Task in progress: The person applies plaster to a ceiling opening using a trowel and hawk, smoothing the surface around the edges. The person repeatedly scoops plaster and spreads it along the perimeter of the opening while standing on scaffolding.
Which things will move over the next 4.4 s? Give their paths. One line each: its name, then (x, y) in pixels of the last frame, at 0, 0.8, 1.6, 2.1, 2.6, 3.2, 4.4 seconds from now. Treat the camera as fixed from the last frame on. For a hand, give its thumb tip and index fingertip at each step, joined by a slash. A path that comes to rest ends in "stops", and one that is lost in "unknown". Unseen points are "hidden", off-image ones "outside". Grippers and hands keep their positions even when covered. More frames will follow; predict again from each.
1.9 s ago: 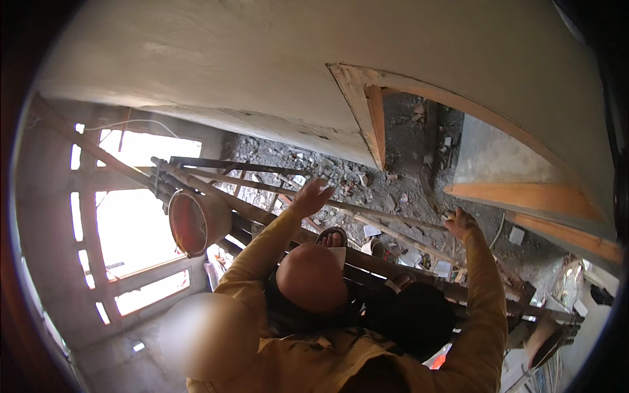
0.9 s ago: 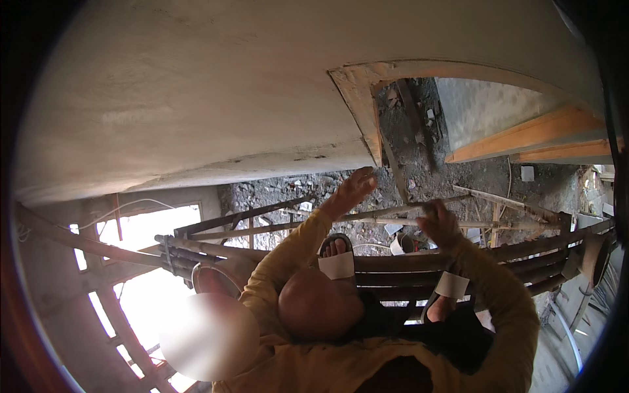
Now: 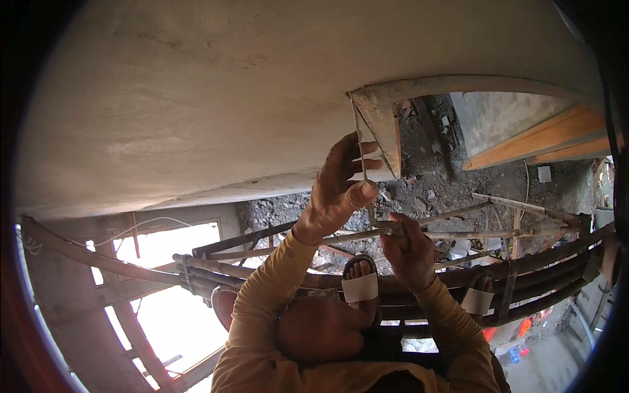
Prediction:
left hand: (374, 193)/(359, 133) (375, 184)/(359, 132) (376, 186)/(359, 135) (377, 185)/(363, 140) (378, 188)/(367, 148) (380, 185)/(368, 146) (379, 187)/(370, 151)

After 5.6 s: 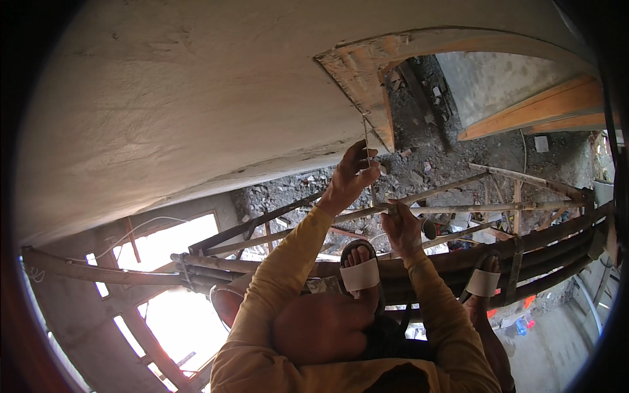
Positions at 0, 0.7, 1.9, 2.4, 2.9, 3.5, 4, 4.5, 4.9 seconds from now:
pointed metal trowel with wooden handle: (371, 179) (370, 177) (374, 181) (376, 181) (376, 181) (384, 184) (406, 142) (422, 159) (407, 175)
left hand: (375, 169)/(366, 142) (373, 165)/(364, 138) (377, 162)/(370, 143) (377, 161)/(372, 145) (379, 161)/(372, 146) (380, 167)/(375, 161) (371, 179)/(364, 176) (376, 169)/(372, 167) (393, 147)/(388, 144)
right hand: (382, 216)/(389, 201) (380, 212)/(388, 196) (383, 208)/(389, 196) (384, 207)/(390, 196) (385, 207)/(391, 197) (389, 219)/(399, 209) (394, 180)/(408, 163) (421, 216)/(429, 200) (403, 223)/(415, 203)

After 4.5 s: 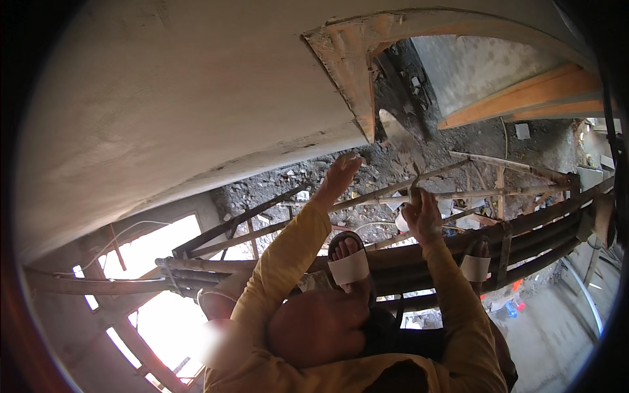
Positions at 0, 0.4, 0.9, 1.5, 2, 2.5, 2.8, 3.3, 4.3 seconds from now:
pointed metal trowel with wooden handle: (405, 147) (391, 163) (392, 157) (393, 153) (395, 150) (419, 162) (436, 200) (462, 176) (433, 202)
left hand: (358, 159)/(353, 157) (376, 135)/(370, 133) (375, 131)/(370, 128) (379, 129)/(367, 122) (382, 127)/(364, 119) (394, 140)/(364, 108) (389, 176)/(387, 168) (395, 214)/(383, 179) (383, 225)/(375, 221)
right hand: (406, 205)/(413, 188) (390, 212)/(401, 191) (393, 207)/(402, 186) (394, 212)/(407, 188) (396, 217)/(409, 190) (428, 233)/(435, 208) (464, 254)/(465, 232) (487, 208)/(484, 196) (467, 210)/(460, 195)

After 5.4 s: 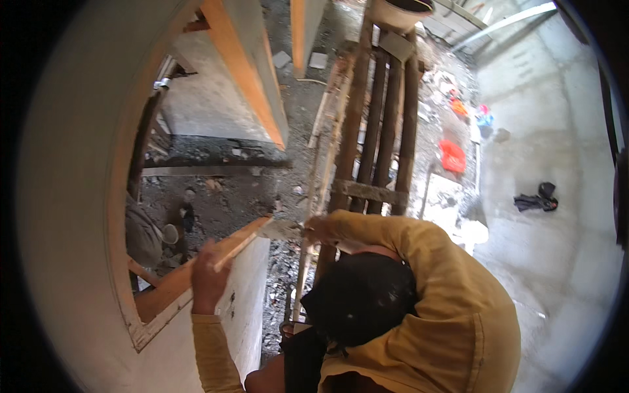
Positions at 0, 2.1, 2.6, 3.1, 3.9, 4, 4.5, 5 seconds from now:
pointed metal trowel with wooden handle: (285, 230) (291, 216) (243, 259) (242, 297) (232, 296) (232, 297) (229, 299) (228, 301)
left hand: (229, 260)/(217, 243) (123, 212)/(76, 187) (230, 295)/(234, 290) (217, 288)/(228, 276) (209, 283)/(216, 273) (208, 283)/(216, 273) stops
right hand: (308, 243)/(312, 239) (319, 216)/(327, 218) (265, 250)/(261, 236) (258, 306)/(266, 305) (246, 309)/(253, 307) stops

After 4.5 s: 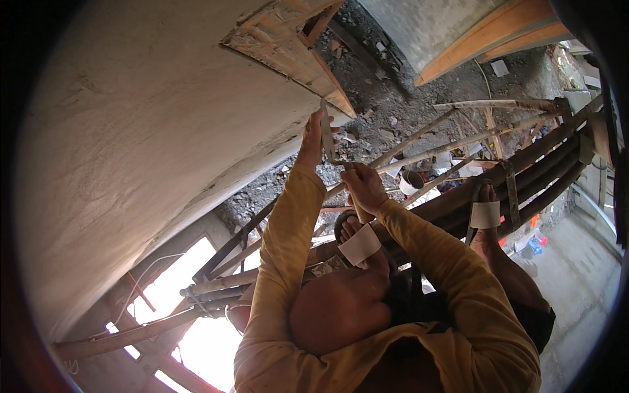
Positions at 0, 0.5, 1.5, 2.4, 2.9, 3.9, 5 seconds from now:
pointed metal trowel with wooden handle: (328, 145) (327, 146) (326, 146) (324, 147) (323, 148) (341, 158) (416, 84)
left hand: (319, 110)/(324, 110) (319, 109)/(324, 110) (316, 110)/(323, 111) (313, 110)/(321, 110) (311, 110)/(321, 110) (331, 132)/(325, 121) (341, 129)/(344, 127)
right hand: (342, 173)/(343, 176) (343, 174)/(343, 180) (341, 176)/(342, 183) (340, 180)/(341, 185) (340, 183)/(341, 188) (358, 189)/(362, 189) (441, 140)/(451, 125)

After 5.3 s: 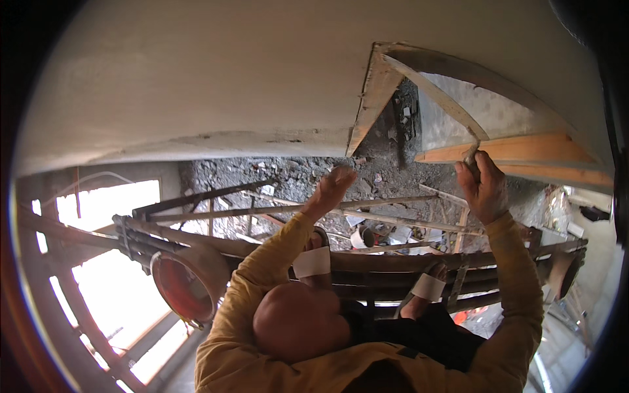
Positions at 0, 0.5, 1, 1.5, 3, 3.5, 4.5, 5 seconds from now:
pointed metal trowel with wooden handle: (460, 116) (417, 135) (412, 133) (404, 139) (423, 252) (438, 140) (419, 119) (410, 126)
left hand: (353, 175)/(351, 171) (326, 210)/(320, 204) (311, 229)/(303, 223) (304, 237)/(299, 233) (313, 227)/(307, 219) (448, 162)/(409, 119) (436, 115)/(397, 104) (422, 122)/(390, 114)
right hand: (457, 166)/(470, 163) (428, 169)/(436, 164) (421, 164)/(431, 161) (414, 166)/(423, 163) (437, 267)/(442, 258) (438, 208)/(442, 188) (429, 182)/(431, 169) (422, 183)/(425, 173)

